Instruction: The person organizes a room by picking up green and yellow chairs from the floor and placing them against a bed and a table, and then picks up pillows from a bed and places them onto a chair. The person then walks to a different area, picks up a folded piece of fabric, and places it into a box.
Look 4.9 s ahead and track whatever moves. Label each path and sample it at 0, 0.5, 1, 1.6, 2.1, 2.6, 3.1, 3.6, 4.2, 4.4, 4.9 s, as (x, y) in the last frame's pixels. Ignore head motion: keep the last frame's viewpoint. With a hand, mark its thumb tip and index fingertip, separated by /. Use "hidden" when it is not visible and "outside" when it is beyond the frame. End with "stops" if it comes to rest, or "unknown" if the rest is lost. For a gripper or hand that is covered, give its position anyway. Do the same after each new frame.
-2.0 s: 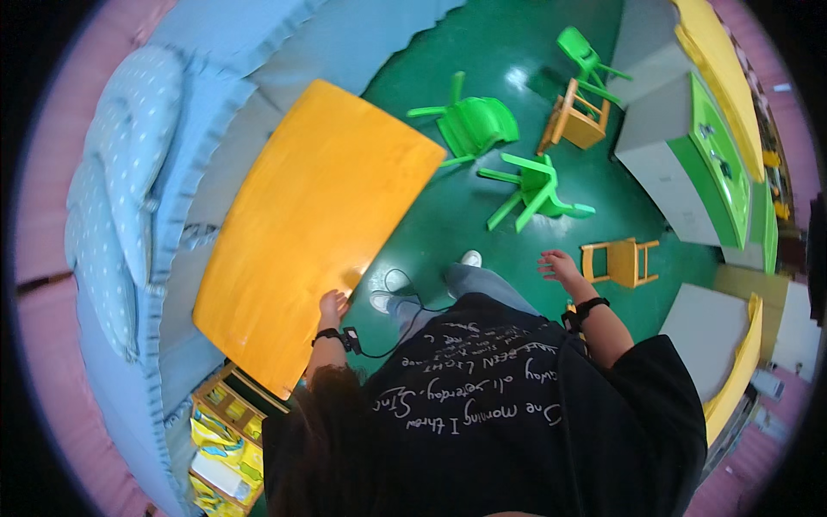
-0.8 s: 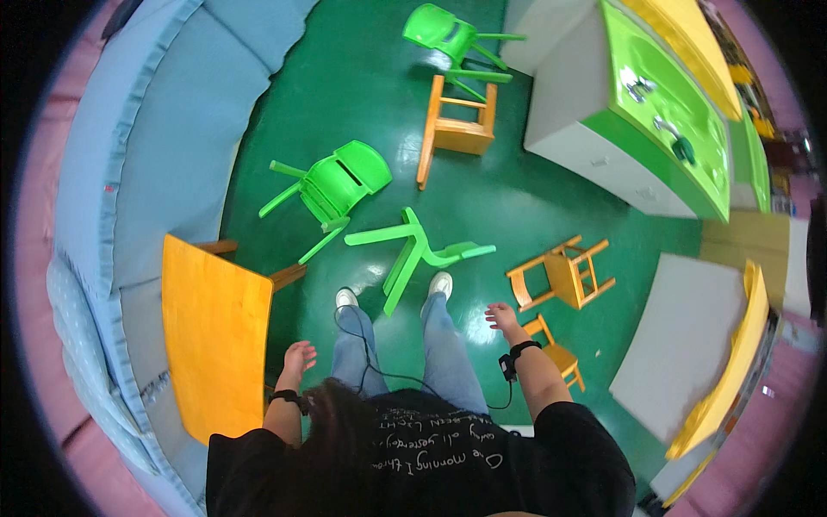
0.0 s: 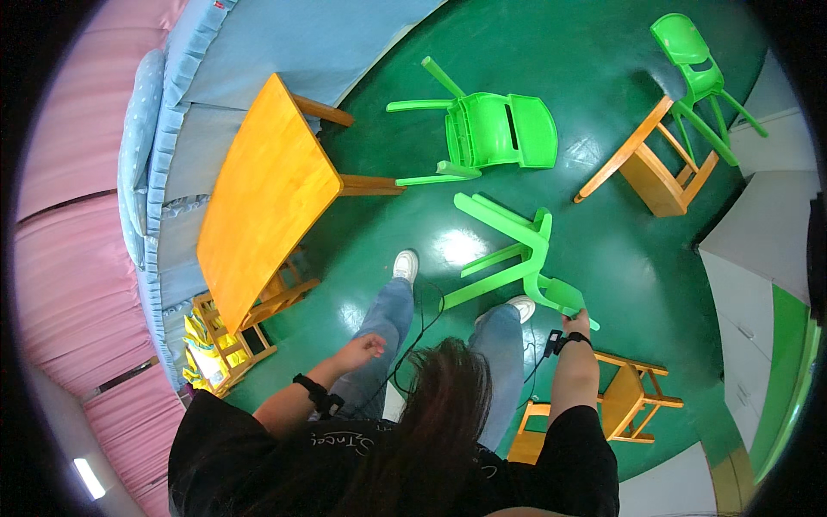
green plastic chair: (531, 256) (522, 271) (554, 350) (631, 471) hidden hidden hidden outside outside outside outside
left hand: (376, 349)/(383, 343) (372, 346)/(379, 342) (331, 287)/(341, 280) (298, 178)/(308, 173) (333, 92)/(347, 88) outside outside outside outside outside outside
right hand: (581, 304)/(576, 304) (556, 330)/(556, 326) (549, 416)/(559, 412) outside unknown

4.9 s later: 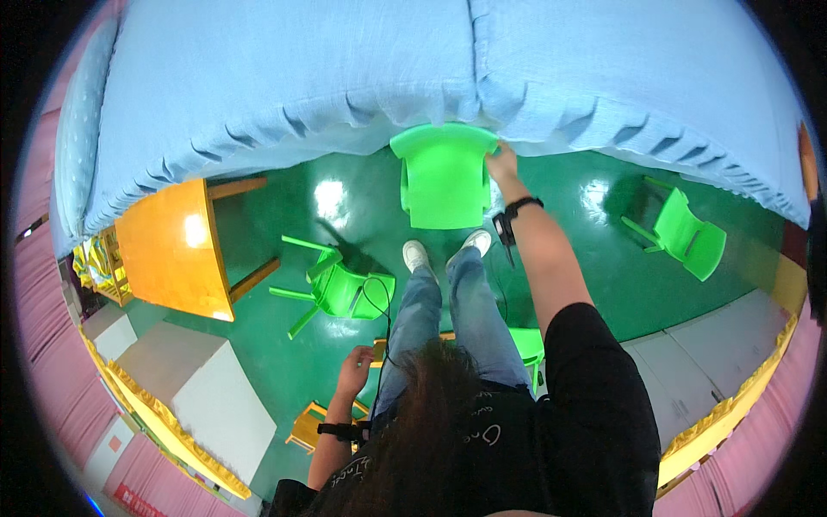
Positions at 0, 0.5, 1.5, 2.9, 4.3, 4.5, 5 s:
green plastic chair: (684, 233) (684, 233) (684, 233) (684, 233) (637, 233) (602, 235) (534, 207)
left hand: (370, 357)/(370, 350) (376, 263)/(381, 255) (663, 234)/(662, 234) (665, 244)/(658, 239) (580, 385)/(578, 378) (575, 391)/(572, 385) (615, 388)/(613, 384)
right hand: (489, 151)/(499, 139) (583, 314)/(583, 307) (669, 354)/(666, 350) (686, 270)/(688, 273) (666, 243)/(666, 238) (643, 227)/(641, 222) (574, 177)/(566, 170)

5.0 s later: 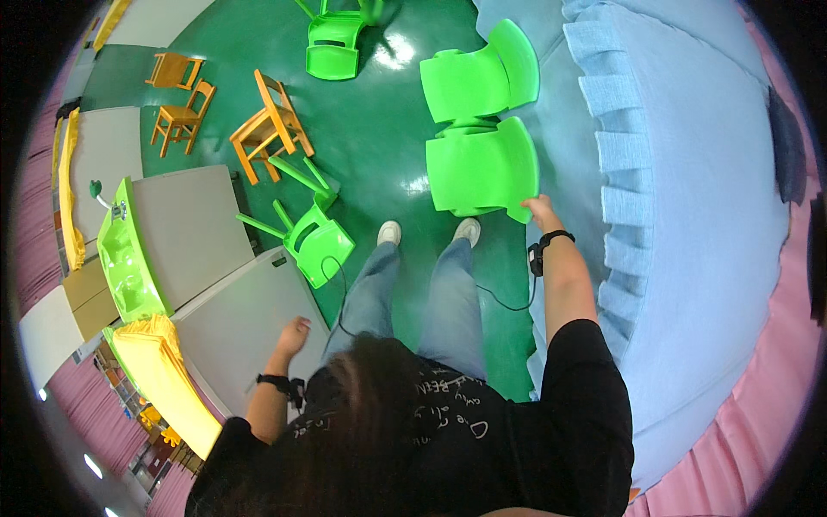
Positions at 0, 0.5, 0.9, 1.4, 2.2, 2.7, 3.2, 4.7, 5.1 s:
green plastic chair: (482, 169) (504, 171) stops
green plastic chair: (314, 237) (314, 237) (314, 237) (314, 237) (317, 235) (291, 257) (352, 299) (505, 255) (513, 251)
left hand: (303, 326)/(307, 323) (359, 343)/(361, 337) (362, 350)/(365, 344) (346, 366)/(350, 361) (297, 376)/(301, 373) (292, 378)/(296, 373) (306, 373)/(309, 367) (370, 388)/(372, 382) (376, 387)/(376, 381)
right hand: (523, 204)/(526, 199) (548, 196)/(551, 188) (542, 199)/(565, 201) (476, 232)/(488, 217) (347, 268)/(345, 266) (305, 279)/(299, 273) (361, 307)/(360, 300) (555, 260)/(562, 256) (562, 258)/(568, 252)

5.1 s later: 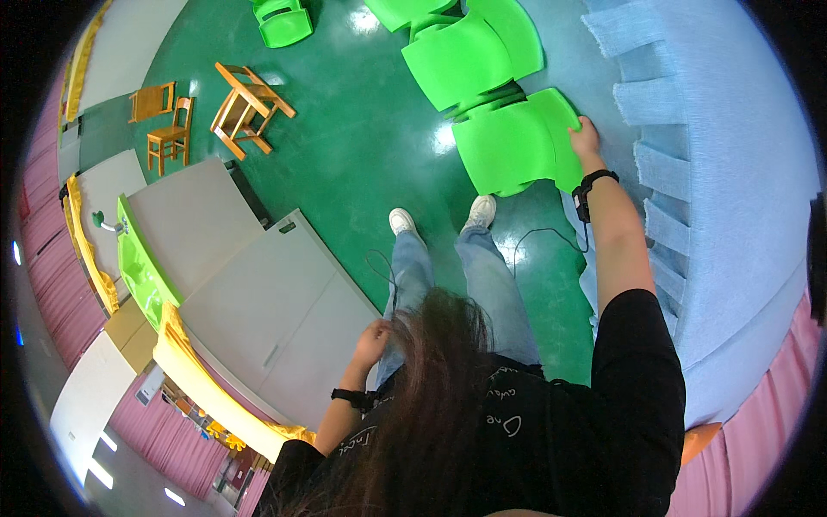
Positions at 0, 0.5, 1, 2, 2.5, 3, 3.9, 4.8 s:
green plastic chair: (282, 21) (282, 21) (282, 21) (282, 21) (282, 21) (282, 21) (288, 8) (265, 16)
left hand: (386, 331)/(387, 324) (385, 336)/(387, 328) (361, 326)/(363, 319) (267, 243)/(273, 240) (212, 166)/(220, 165) (191, 118)/(196, 115) (216, 59)/(218, 54) (209, 21)/(221, 29)
right hand: (570, 127)/(576, 120) (577, 117)/(578, 113) (518, 236)/(519, 230) (401, 131)/(409, 129) (333, 13)/(343, 15) outside (300, 12)/(308, 10) outside/(282, 9)

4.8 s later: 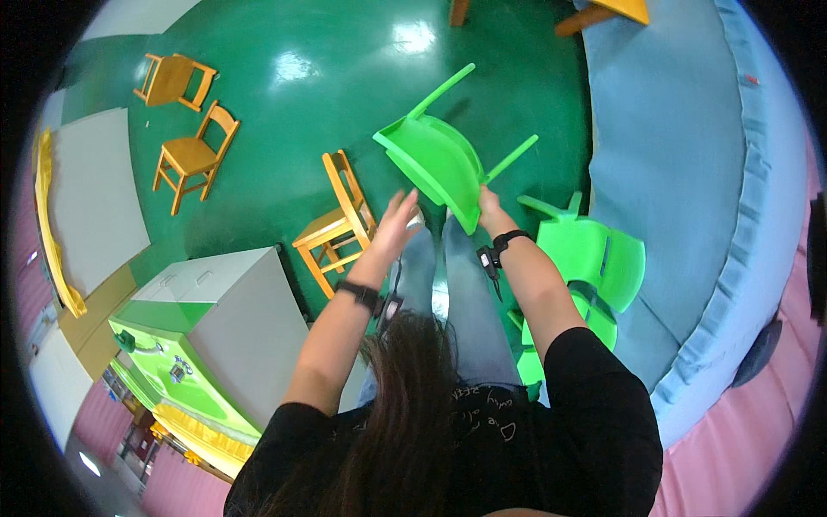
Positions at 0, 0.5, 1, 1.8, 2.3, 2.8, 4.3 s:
green plastic chair: (437, 160) (455, 149) (524, 139) (596, 174) (596, 159) stops
left hand: (417, 198)/(410, 195) (461, 219)/(462, 206) (356, 281)/(359, 276) (463, 275)/(463, 269) (450, 265)/(448, 261) (341, 275)/(346, 262) (234, 226)/(245, 218)
right hand: (480, 182)/(468, 184) (461, 166)/(474, 149) (567, 153)/(569, 144) (634, 190)/(642, 181) (639, 208)/(646, 210) (591, 228)/(590, 224) (590, 118)/(586, 116)

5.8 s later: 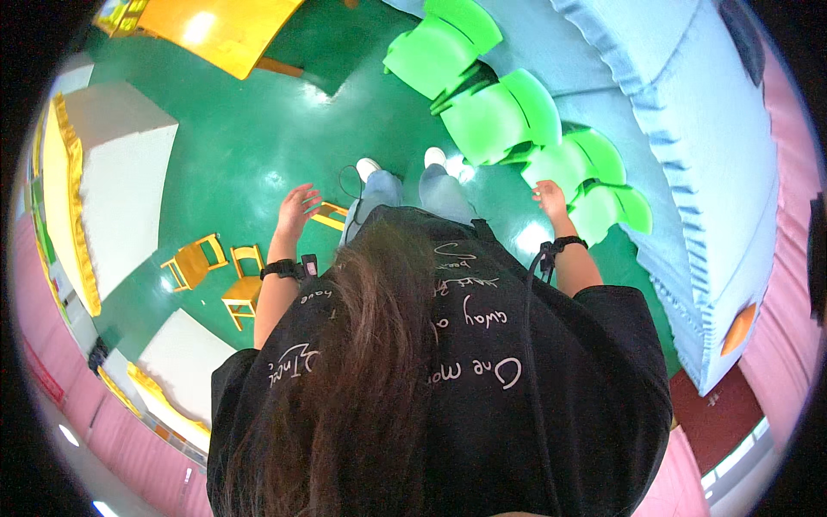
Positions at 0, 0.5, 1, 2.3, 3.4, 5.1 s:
green plastic chair: (500, 119) (500, 119) (500, 119) (506, 119) (513, 107) (496, 106)
left hand: (302, 189)/(310, 185) (269, 199)/(277, 195) (284, 179)/(292, 176) (365, 223)/(367, 221) (393, 196)/(396, 194) (333, 231)/(338, 226)
right hand: (540, 183)/(536, 183) (498, 189)/(498, 184) (500, 207)/(500, 202) (553, 115)/(565, 113) (547, 93)/(555, 98) (487, 121)/(489, 121)

